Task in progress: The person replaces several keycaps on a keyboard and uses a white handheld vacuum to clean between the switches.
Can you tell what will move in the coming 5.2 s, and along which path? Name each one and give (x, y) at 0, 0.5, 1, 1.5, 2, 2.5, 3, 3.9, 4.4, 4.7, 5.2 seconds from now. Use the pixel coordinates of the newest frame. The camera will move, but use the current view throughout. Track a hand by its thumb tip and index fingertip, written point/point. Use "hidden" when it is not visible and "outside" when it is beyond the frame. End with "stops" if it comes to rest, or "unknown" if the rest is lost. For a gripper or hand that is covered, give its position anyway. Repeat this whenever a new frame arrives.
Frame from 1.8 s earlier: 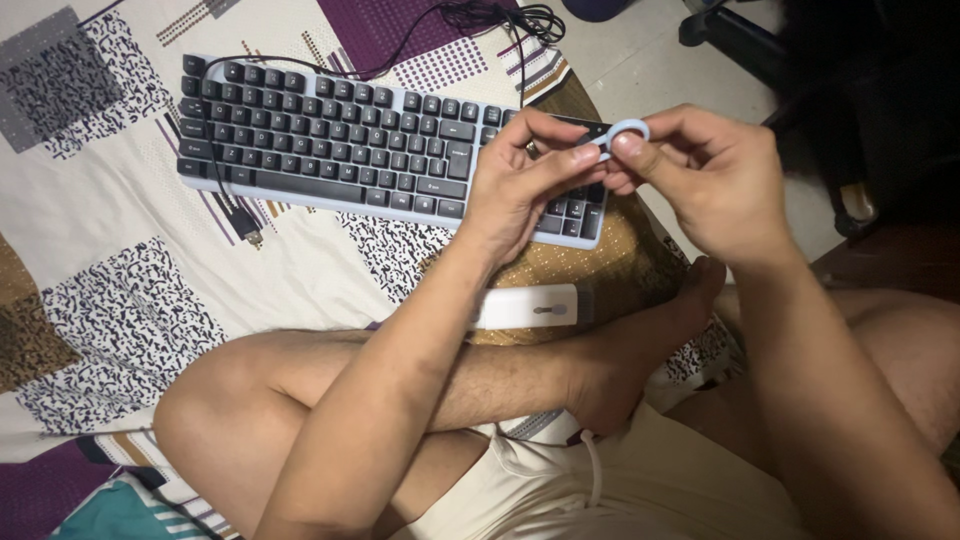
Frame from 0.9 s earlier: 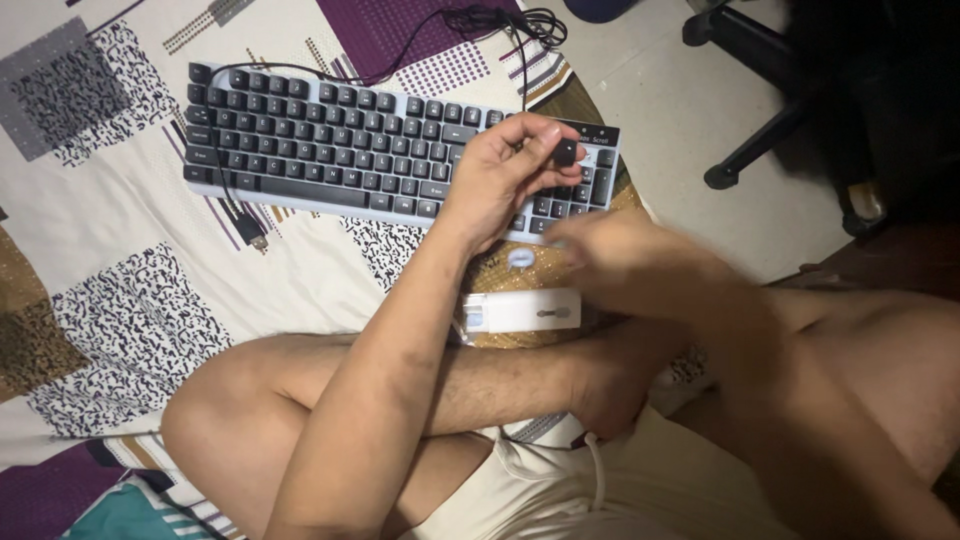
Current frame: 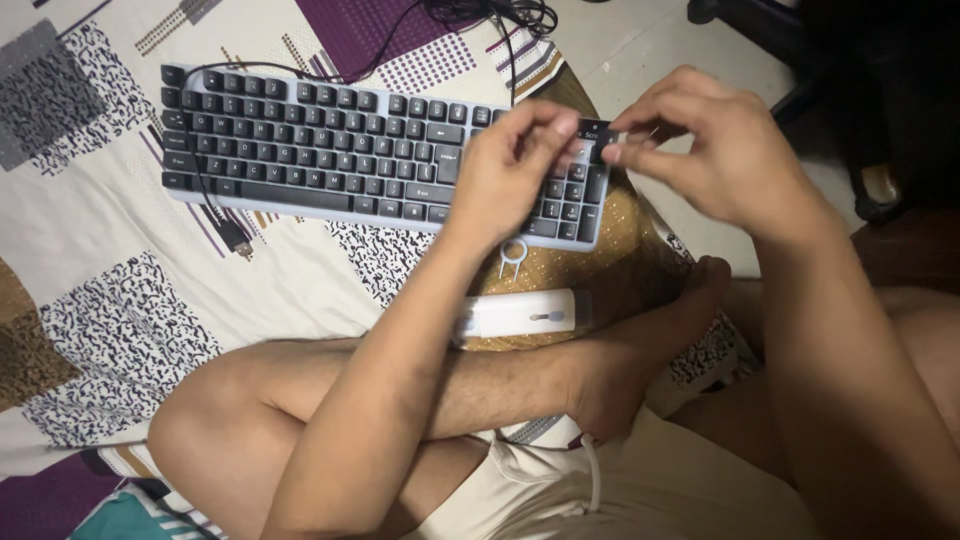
light blue ring keycap puller: (511, 258) (511, 258) (511, 258) (511, 258) (511, 258) (511, 258) (511, 258) (511, 258) (511, 258) (511, 258) (524, 278)
black keycap: (609, 139) (590, 150) (586, 151) (587, 152) (585, 150) hidden hidden (576, 156) (576, 156) (576, 156) hidden
left hand: (568, 126)/(575, 123) (560, 153)/(574, 127) (550, 151)/(568, 124) (565, 147)/(569, 121) (579, 149)/(572, 113) (580, 148)/(569, 108) (577, 150)/(570, 107) (677, 378)/(691, 355) (692, 382)/(704, 362) (629, 351)/(639, 334) (560, 181)/(568, 148)
right hand: (611, 161)/(619, 129) (595, 164)/(601, 141) (590, 166)/(597, 141) (589, 165)/(600, 143) (596, 149)/(609, 102) (594, 153)/(602, 113) (602, 147)/(600, 116) (684, 186)/(647, 157) (618, 264)/(592, 262) (541, 303)/(535, 290) (523, 281)/(524, 253)

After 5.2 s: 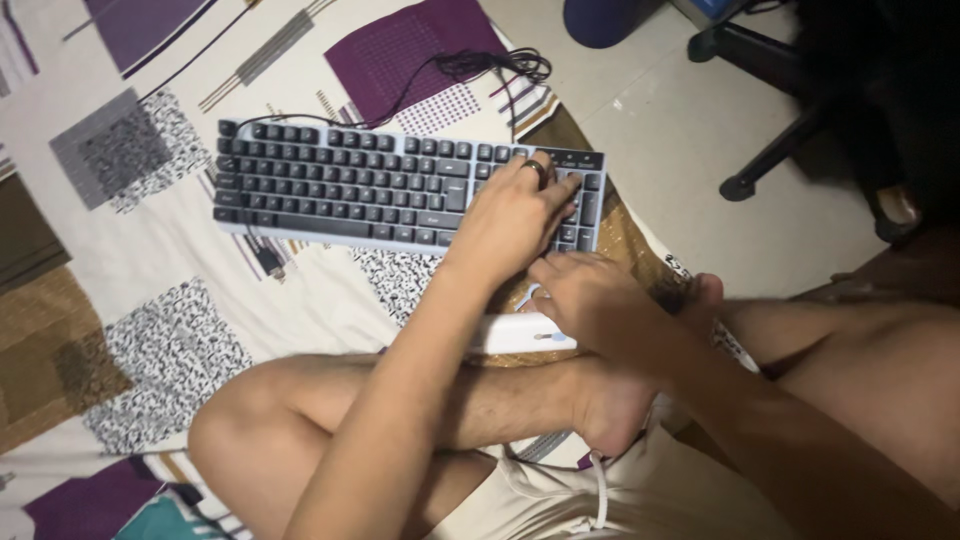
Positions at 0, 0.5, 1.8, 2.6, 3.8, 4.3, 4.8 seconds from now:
light blue ring keycap puller: (531, 297) (619, 231) (616, 199) (605, 205) (582, 197) stops
left hand: (569, 209)/(576, 179) (573, 209)/(568, 185) (571, 209)/(577, 186) (578, 190)/(581, 178) (585, 209)/(575, 184) (571, 206)/(585, 184) (578, 211)/(573, 187)
right hand: (538, 303)/(538, 277) (628, 252)/(634, 246) (622, 212)/(645, 202) (617, 218)/(640, 204) (603, 207)/(601, 190) stops

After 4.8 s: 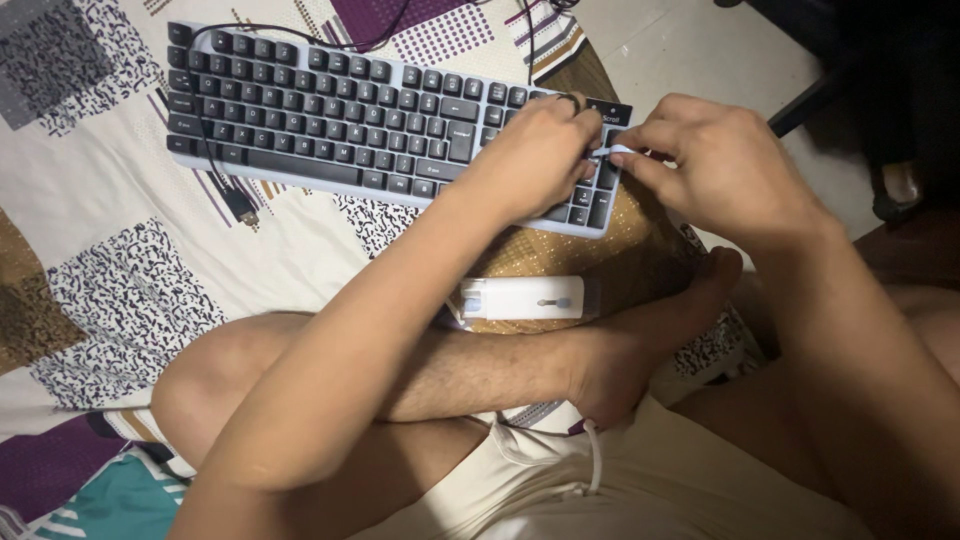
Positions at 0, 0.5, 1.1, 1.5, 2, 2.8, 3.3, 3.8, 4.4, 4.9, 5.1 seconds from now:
light blue ring keycap puller: (612, 152) (611, 147) (612, 152) (602, 144) (596, 137) (554, 95) (565, 79) (570, 92) stops
white handheld keyboard cleaner: (530, 297) (530, 297) (530, 297) (530, 297) (530, 297) (497, 291) (693, 110) (666, 132) (629, 162) (677, 121) (651, 155)
left hand: (588, 167)/(584, 140) (593, 165)/(585, 135) (598, 176)/(593, 134) (601, 238)/(588, 89) (594, 241)/(584, 90) (552, 124)/(542, 108) (562, 108)/(553, 101) (564, 114)/(553, 99) stops
right hand: (623, 160)/(625, 142) (623, 164)/(623, 146) (610, 167)/(615, 143) (596, 159)/(605, 122) (596, 146)/(614, 128) (532, 294)/(526, 280) (647, 146)/(695, 88) (628, 152)/(671, 100) (612, 186)/(640, 134) (639, 151)/(682, 100) (623, 173)/(668, 118)

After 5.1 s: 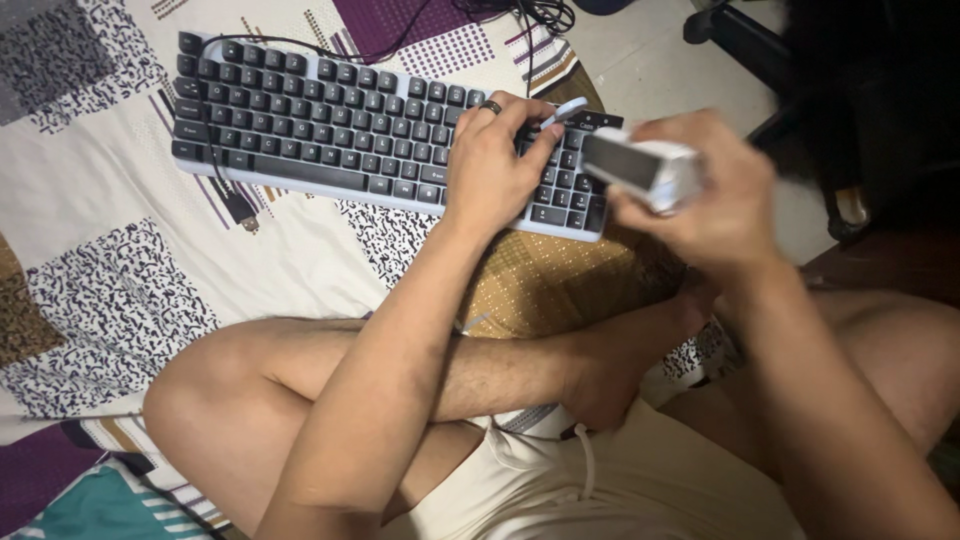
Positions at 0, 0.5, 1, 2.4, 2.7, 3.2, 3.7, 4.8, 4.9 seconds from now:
light blue ring keycap puller: (566, 111) (566, 115) (551, 98) (616, 151) (618, 159) (528, 255) (516, 260) stops
white handheld keyboard cleaner: (641, 166) (645, 144) (496, 297) (543, 293) stops
black keycap: (531, 132) (530, 134) (522, 127) (592, 173) (585, 176) (541, 134) (579, 162) stops
left hand: (558, 129)/(547, 114) (554, 132)/(546, 118) (547, 130)/(535, 116) (602, 189)/(596, 160) (595, 192)/(591, 166) (544, 155)/(542, 127) (585, 180)/(585, 149) (567, 168)/(575, 146) (573, 173)/(578, 150)
right hand: (610, 185)/(650, 135) (612, 168)/(646, 126) (506, 317)/(489, 268) (613, 164)/(616, 154) (616, 172)/(609, 165) (521, 265)/(527, 252) (652, 216)/(614, 148) (599, 180)/(597, 152) (596, 181)/(592, 151)

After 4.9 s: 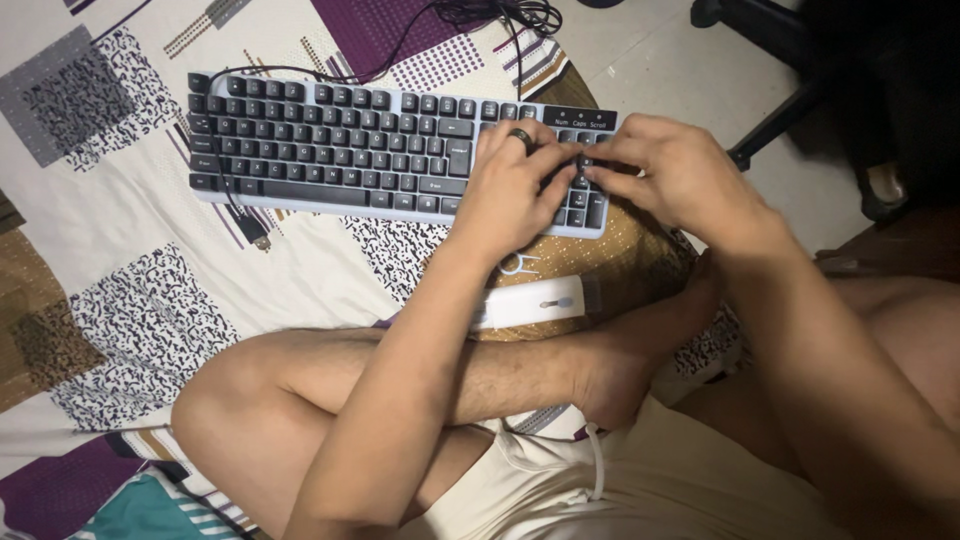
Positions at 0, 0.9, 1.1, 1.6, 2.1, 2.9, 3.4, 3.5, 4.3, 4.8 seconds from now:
light blue ring keycap puller: (516, 264) (516, 264) (516, 264) (516, 264) (516, 264) (516, 264) (516, 264) (516, 264) (507, 270) (616, 209)
left hand: (571, 174)/(575, 149) (579, 172)/(573, 154) (576, 170)/(573, 151) (572, 169)/(575, 149) (568, 167)/(572, 153) (566, 168)/(573, 161) (568, 166)/(574, 154) (572, 165)/(574, 150) (560, 185)/(562, 165) (571, 196)/(569, 170)
right hand: (595, 180)/(590, 149) (629, 145)/(610, 97) (598, 159)/(604, 132) (588, 165)/(595, 152) (586, 163)/(595, 148) (584, 162)/(595, 148) (595, 156)/(594, 147) (617, 143)/(607, 129) (514, 276)/(513, 255) (624, 217)/(625, 198)

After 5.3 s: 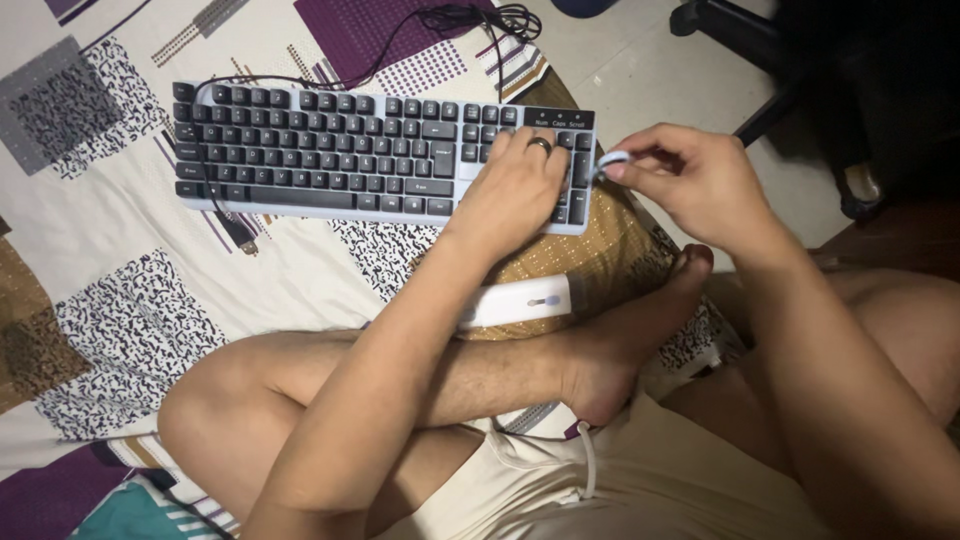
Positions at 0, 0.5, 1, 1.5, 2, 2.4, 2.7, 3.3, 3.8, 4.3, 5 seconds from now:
light blue ring keycap puller: (610, 162) (579, 165) (573, 177) (574, 177) (571, 173) (567, 169) (568, 168) (575, 158) (526, 143) (502, 108) (523, 113)
white handheld keyboard cleaner: (522, 300) (522, 300) (522, 300) (522, 300) (522, 300) (522, 300) (522, 300) (522, 300) (522, 300) (624, 146) (583, 175)
black keycap: hidden hidden hidden hidden hidden hidden hidden hidden (519, 159) (498, 135) (515, 138)
left hand: (548, 179)/(553, 160) (550, 180)/(554, 159) (551, 181)/(554, 162) (546, 187)/(558, 164) (561, 187)/(558, 168) (564, 186)/(555, 159) (558, 183)/(554, 160) (573, 179)/(564, 149) (531, 171)/(512, 143) (520, 140)/(495, 125) (534, 142)/(508, 113)
right hand: (613, 175)/(613, 152) (585, 179)/(588, 157) (576, 188)/(579, 168) (575, 187)/(582, 164) (572, 180)/(583, 169) (573, 173)/(585, 169) (575, 174)/(586, 168) (584, 160)/(592, 151) (586, 280)/(559, 234) (612, 190)/(636, 123) (560, 207)/(589, 144)

